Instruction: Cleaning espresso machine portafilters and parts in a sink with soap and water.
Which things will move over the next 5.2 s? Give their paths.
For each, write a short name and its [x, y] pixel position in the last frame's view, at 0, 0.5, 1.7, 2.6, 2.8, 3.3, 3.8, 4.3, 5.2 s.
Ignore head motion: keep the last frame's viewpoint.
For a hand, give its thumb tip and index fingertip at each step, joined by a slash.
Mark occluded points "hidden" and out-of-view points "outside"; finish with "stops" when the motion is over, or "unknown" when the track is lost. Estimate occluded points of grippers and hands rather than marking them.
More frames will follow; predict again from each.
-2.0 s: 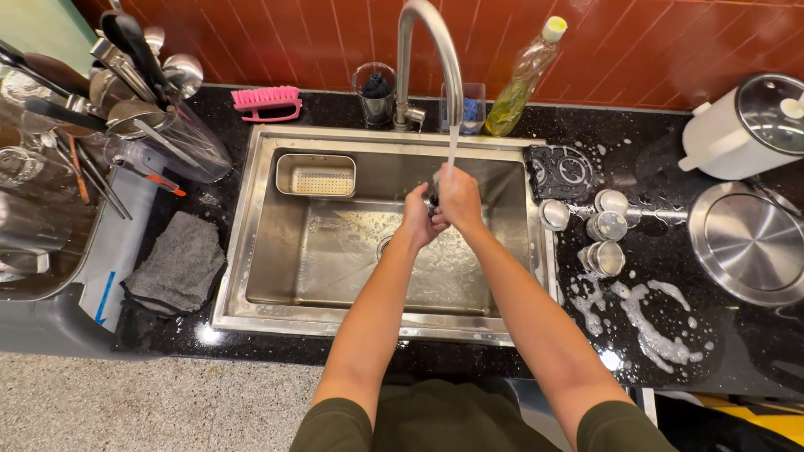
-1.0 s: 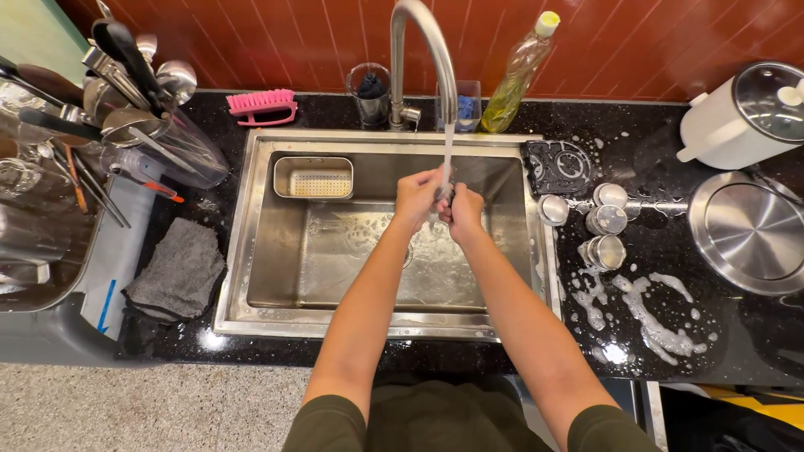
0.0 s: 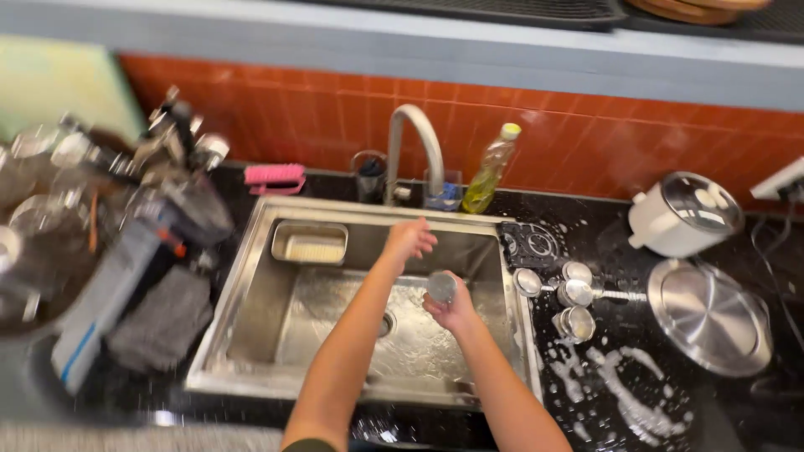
black-handled steel coffee tamper: [441, 289] [414, 299] outside outside outside outside outside hidden hidden
left hand: [422, 218]/[428, 229] [309, 387]/[302, 369] outside outside outside outside outside outside outside
right hand: [437, 271]/[438, 284] [408, 276]/[421, 284] outside outside outside outside outside outside outside

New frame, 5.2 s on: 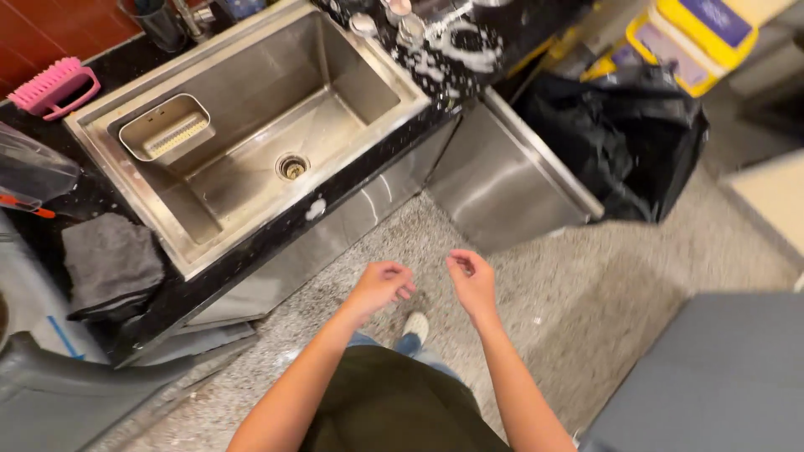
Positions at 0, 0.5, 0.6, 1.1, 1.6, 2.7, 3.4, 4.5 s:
steel filter basket: [411, 28] [411, 28] [411, 28] [415, 29] [356, 44] [287, 68] [283, 50] [263, 91]
steel filter basket: hidden [412, 21] [412, 21] [387, 27] [362, 34] [293, 65] [308, 70] [293, 67]
left hand: [409, 276]/[412, 276] [410, 141]/[414, 148] [412, 112]/[418, 120] [397, 67]/[399, 73] [303, 51]/[299, 58] [301, 70]/[275, 47] [303, 63]/[276, 33] [265, 90]/[252, 72]
right hand: [451, 260]/[452, 254] [430, 82]/[443, 65] [423, 59]/[438, 43] [405, 38]/[417, 14] [362, 23]/[351, 30] [295, 56]/[280, 62] [312, 57]/[295, 64] [293, 72]/[279, 60]

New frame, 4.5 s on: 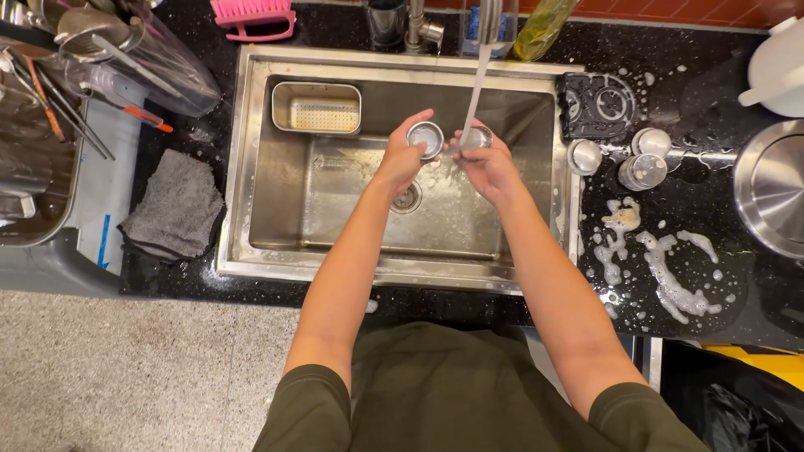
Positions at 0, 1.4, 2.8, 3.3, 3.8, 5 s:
steel filter basket: [425, 139] [389, 137] [397, 138] [415, 125] [468, 131] [451, 138]
steel filter basket: [474, 141] [457, 142] [455, 144] [466, 125] [511, 152] [504, 152]
left hand: [426, 142]/[432, 113] [377, 110]/[403, 131] [413, 145]/[399, 120] [396, 116]/[420, 120] [477, 148]/[465, 115] [456, 126]/[458, 155]
right hand: [469, 146]/[469, 119] [467, 129]/[448, 126] [473, 133]/[447, 132] [454, 130]/[468, 104] [499, 150]/[514, 132] [502, 144]/[498, 146]

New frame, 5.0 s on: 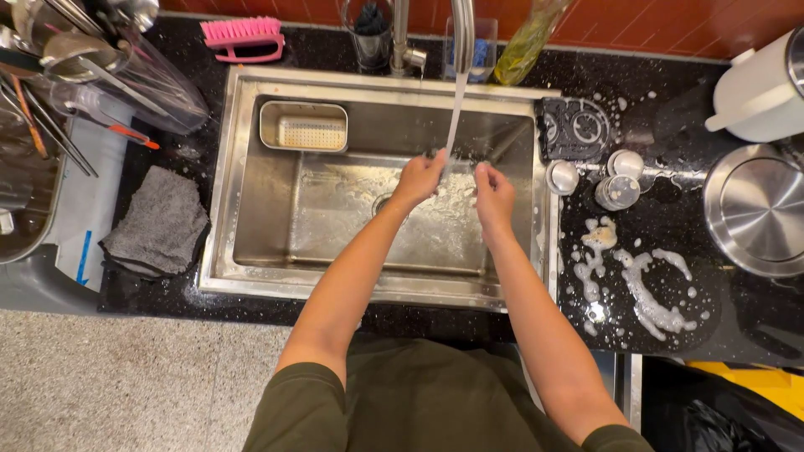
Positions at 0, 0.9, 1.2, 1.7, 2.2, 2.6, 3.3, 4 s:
steel filter basket: [433, 159] [440, 91] [384, 195] outside outside outside outside outside
steel filter basket: [484, 173] [468, 185] [455, 203] [250, 368] outside outside outside outside
left hand: [438, 148]/[441, 175] [431, 62]/[451, 83] [382, 181]/[394, 174] [248, 378]/[264, 363] outside outside outside outside
right hand: [482, 166]/[479, 168] [488, 166]/[464, 167] [465, 194]/[454, 171] [277, 320]/[272, 323] outside outside outside outside

